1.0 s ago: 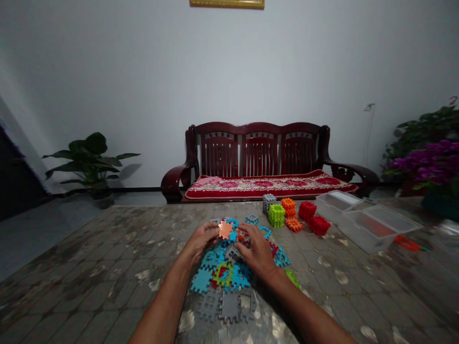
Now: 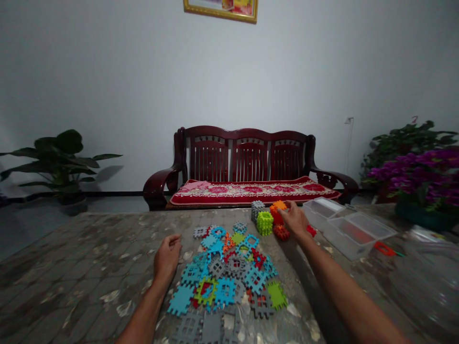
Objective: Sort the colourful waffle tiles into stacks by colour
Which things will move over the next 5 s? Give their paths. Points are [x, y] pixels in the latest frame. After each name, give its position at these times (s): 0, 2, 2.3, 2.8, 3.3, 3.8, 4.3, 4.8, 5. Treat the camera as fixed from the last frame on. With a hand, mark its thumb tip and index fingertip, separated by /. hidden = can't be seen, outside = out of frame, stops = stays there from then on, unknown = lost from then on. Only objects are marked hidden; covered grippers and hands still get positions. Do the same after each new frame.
orange lattice waffle tile: hidden [212, 252] [211, 245] [213, 233] [250, 246] [284, 231] stops
right hand: [280, 209]/[285, 203] [269, 252]/[263, 248] [269, 252]/[263, 249] [269, 251]/[263, 248] [251, 256]/[251, 241] [284, 235]/[290, 229] [280, 232]/[287, 226] [270, 254]/[269, 242] [262, 316]/[253, 261]

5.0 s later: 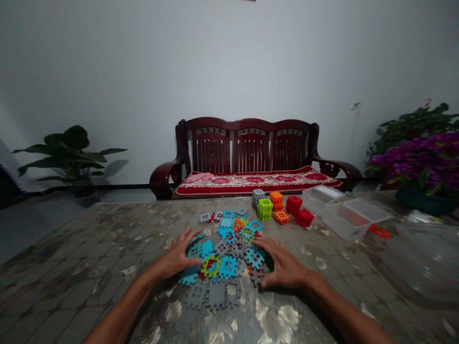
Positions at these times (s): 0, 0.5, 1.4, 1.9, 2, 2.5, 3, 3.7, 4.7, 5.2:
orange frame waffle tile: hidden hidden [250, 258] [248, 247] [254, 238] [266, 236] [265, 231] [280, 215] stops
green frame waffle tile: [211, 267] [211, 259] [211, 246] stops
solid grey waffle tile: [217, 293] [224, 279] [226, 266] stops
left hand: [200, 261]/[201, 233] [209, 292]/[217, 254] [211, 249]/[212, 241] [188, 237]/[190, 229] [186, 238]/[188, 231] [188, 241]/[192, 236] [188, 242]/[192, 237] [188, 242]/[192, 238] [189, 239]/[193, 235] [195, 239]/[199, 234]
right hand: [260, 286]/[253, 242] [254, 266]/[250, 250] [253, 265]/[256, 262] [251, 252]/[255, 255] [256, 245]/[259, 247] [266, 238]/[269, 234] [263, 235]/[265, 223] [280, 217]/[285, 207] [273, 243]/[275, 230] [254, 241]/[252, 227]

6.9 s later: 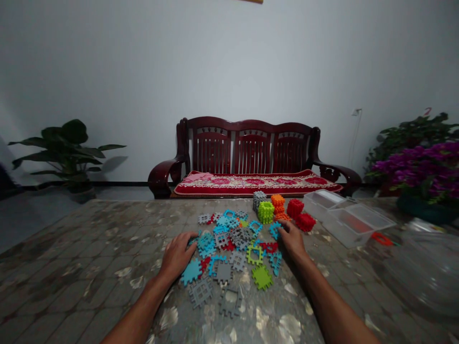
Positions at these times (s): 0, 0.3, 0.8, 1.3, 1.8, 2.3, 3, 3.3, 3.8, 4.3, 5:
blue frame waffle tile: [255, 226] [255, 226] [255, 226] [255, 226] [253, 227] [250, 228] [252, 227] [267, 225] [272, 228] stops
right hand: [279, 229]/[275, 222] [278, 235]/[275, 227] [274, 230]/[272, 229] [258, 236]/[251, 233] [258, 233]/[254, 230] [257, 229]/[256, 231] [256, 234]/[255, 222] [268, 230]/[272, 219] [274, 232]/[279, 225] [272, 234]/[276, 225] [263, 245]/[260, 244]

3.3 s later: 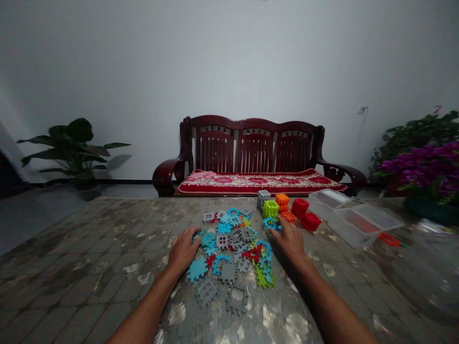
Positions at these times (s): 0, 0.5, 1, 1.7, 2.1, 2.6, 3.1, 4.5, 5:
blue arch waffle tile: [265, 248] [265, 248] [265, 248] [262, 244] [264, 233] [270, 226] [275, 227] stops
right hand: [273, 229]/[276, 218] [278, 230]/[284, 224] [277, 232]/[281, 224] [267, 244]/[264, 242] [269, 233]/[267, 232] [276, 228]/[272, 226] [281, 230]/[277, 228] [256, 235]/[253, 222] [259, 245]/[246, 225]

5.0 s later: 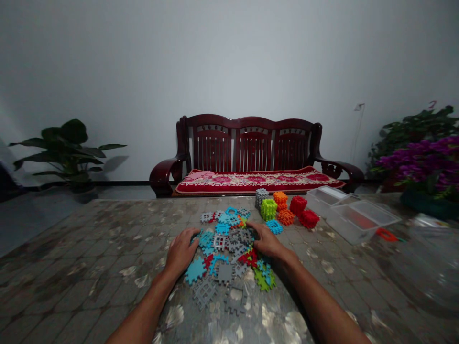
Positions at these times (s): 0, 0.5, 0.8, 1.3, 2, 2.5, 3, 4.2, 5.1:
blue frame waffle tile: hidden hidden hidden hidden hidden [248, 237] [252, 237] [273, 224] [272, 223]
solid blue waffle tile: [222, 228] [222, 228] [222, 228] [222, 228] [218, 229] [242, 245] stops
left hand: [196, 238]/[200, 232] [201, 239]/[205, 234] [199, 243]/[206, 239] [199, 242]/[205, 241] stops
right hand: [258, 244]/[245, 224] [258, 240]/[245, 224] [238, 229]/[227, 226] [225, 232]/[215, 225] [223, 227]/[218, 227] [256, 243]/[240, 231] [253, 248]/[252, 232] [273, 230]/[279, 216] [274, 231]/[281, 216]

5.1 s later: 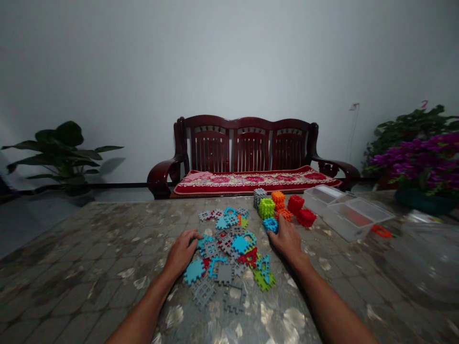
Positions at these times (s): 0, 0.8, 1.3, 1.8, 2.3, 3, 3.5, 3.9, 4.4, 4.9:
solid blue waffle tile: [240, 244] [238, 242] [241, 238] [271, 222] stops
solid grey waffle tile: [224, 273] [224, 273] [224, 273] [224, 273] [224, 273] [224, 273] [226, 268] [227, 265] [237, 258] hidden
left hand: [196, 240]/[201, 240] [196, 240]/[201, 239] [196, 240]/[202, 239] [196, 240]/[202, 239] [196, 240]/[201, 239] [205, 251]/[209, 236] [206, 245]/[209, 233] [206, 245]/[208, 234] [203, 242]/[205, 234] [198, 241]/[201, 233]
right hand: [272, 230]/[279, 216] [244, 252]/[243, 232] [244, 245]/[245, 226] [274, 226]/[278, 215] [271, 226]/[277, 215] [239, 258]/[238, 251] [218, 285]/[225, 265] [228, 271]/[227, 266] [244, 244]/[237, 239] [217, 290]/[217, 273]

